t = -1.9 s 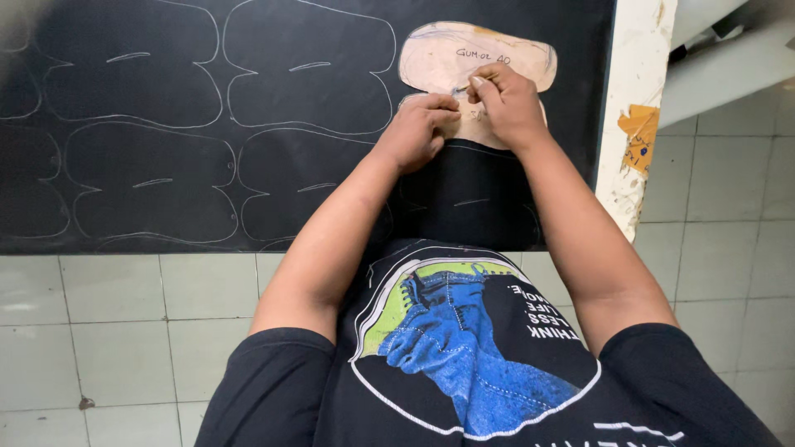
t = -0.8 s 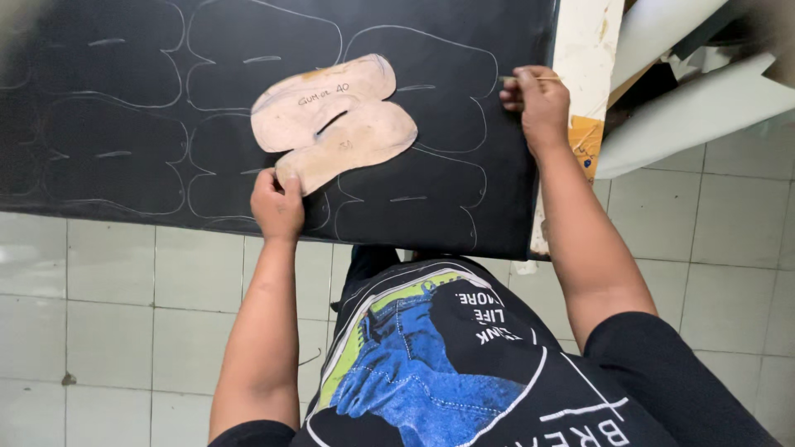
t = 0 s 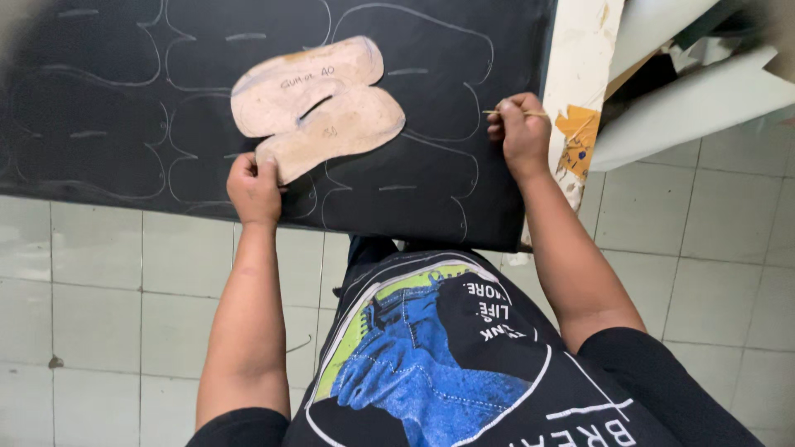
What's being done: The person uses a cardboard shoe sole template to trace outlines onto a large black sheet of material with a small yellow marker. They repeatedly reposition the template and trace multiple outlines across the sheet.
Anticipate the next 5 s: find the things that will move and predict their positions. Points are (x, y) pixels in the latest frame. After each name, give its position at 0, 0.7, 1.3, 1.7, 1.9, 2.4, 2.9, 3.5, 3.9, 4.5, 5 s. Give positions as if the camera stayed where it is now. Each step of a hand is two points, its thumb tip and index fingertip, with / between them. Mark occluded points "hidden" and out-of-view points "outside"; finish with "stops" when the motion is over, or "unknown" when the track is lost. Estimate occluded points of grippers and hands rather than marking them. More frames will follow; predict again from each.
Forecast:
beige cardboard shoe template: (317, 109) (321, 107) (168, 61) (158, 76) (157, 77) (160, 80) (161, 80) (42, 86) outside outside outside
thin yellow marker: (515, 113) (515, 127) (387, 72) (396, 36) (397, 36) (398, 89) (392, 106) (228, 68) (259, 67) (263, 71) (260, 30)
left hand: (268, 157)/(269, 161) (271, 155)/(277, 157) (154, 132)/(156, 131) (142, 143)/(141, 154) (139, 145)/(141, 155) (139, 146)/(142, 155) (135, 148)/(139, 153) (60, 171)/(64, 170) outside outside outside
right hand: (508, 102)/(500, 106) (506, 120)/(498, 124) (384, 65)/(376, 59) (399, 27)/(393, 24) (400, 31)/(394, 28) (402, 84)/(396, 83) (388, 99)/(382, 100) (226, 66)/(220, 63) (254, 59)/(252, 59) (260, 62)/(257, 64) (255, 20)/(251, 19)

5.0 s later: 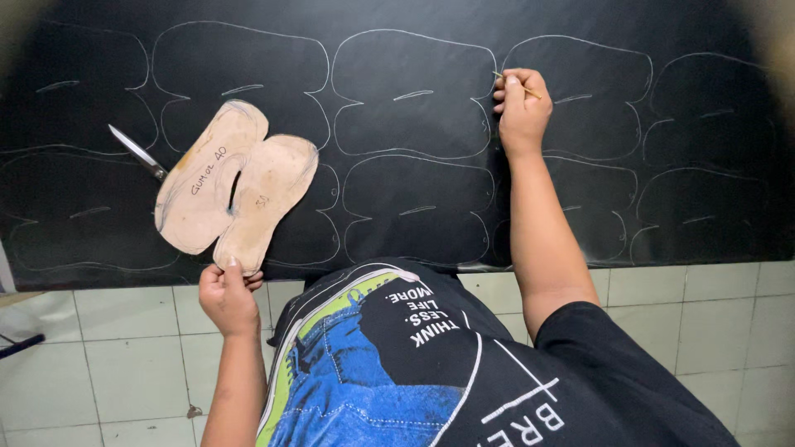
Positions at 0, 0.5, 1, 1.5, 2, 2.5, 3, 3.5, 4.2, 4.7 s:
beige cardboard shoe template: (235, 187) (235, 186) (69, 182) (42, 165) (40, 169) (42, 173) (51, 173) (66, 150) (55, 155) (47, 158)
thin yellow marker: (517, 84) (447, 115) (345, 149) (364, 127) (363, 134) (360, 75) (318, 98) (196, 151) (219, 122) (187, 60)
red-handled scissors: (159, 171) (159, 171) (159, 171) (159, 171) (159, 171) (159, 171) (159, 171) (183, 170) (290, 173) (290, 173)
left hand: (232, 259)/(234, 262) (226, 261)/(228, 262) (89, 259)/(85, 258) (52, 242)/(59, 242) (45, 246)/(54, 245) (44, 249)/(54, 249) (51, 253)/(56, 256) (76, 224)/(91, 233) (63, 233)/(78, 239) (51, 235)/(67, 241)
right hand: (514, 76)/(505, 75) (445, 110)/(438, 110) (338, 147)/(340, 140) (363, 120)/(360, 114) (367, 126)/(360, 125) (360, 70)/(356, 64) (313, 97)/(306, 96) (175, 191)/(186, 159) (210, 118)/(208, 91) (172, 43)/(170, 38)

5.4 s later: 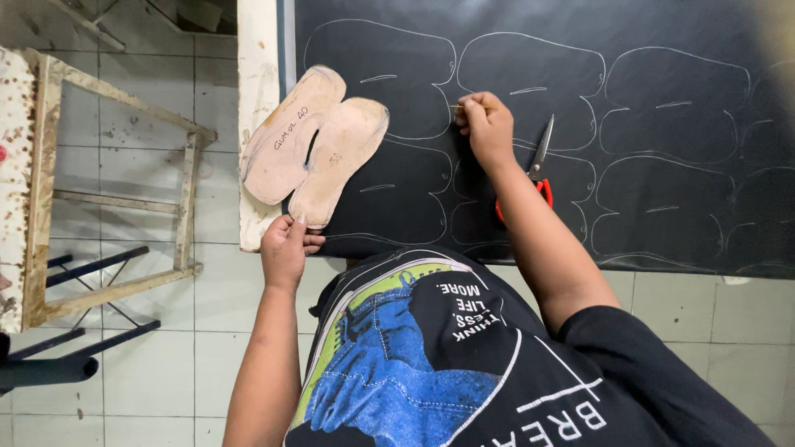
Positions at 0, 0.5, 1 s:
thin yellow marker: (467, 108) (468, 114) (551, 148)
right hand: (470, 98)/(461, 100) (466, 109)/(457, 109) (542, 146)/(542, 146)

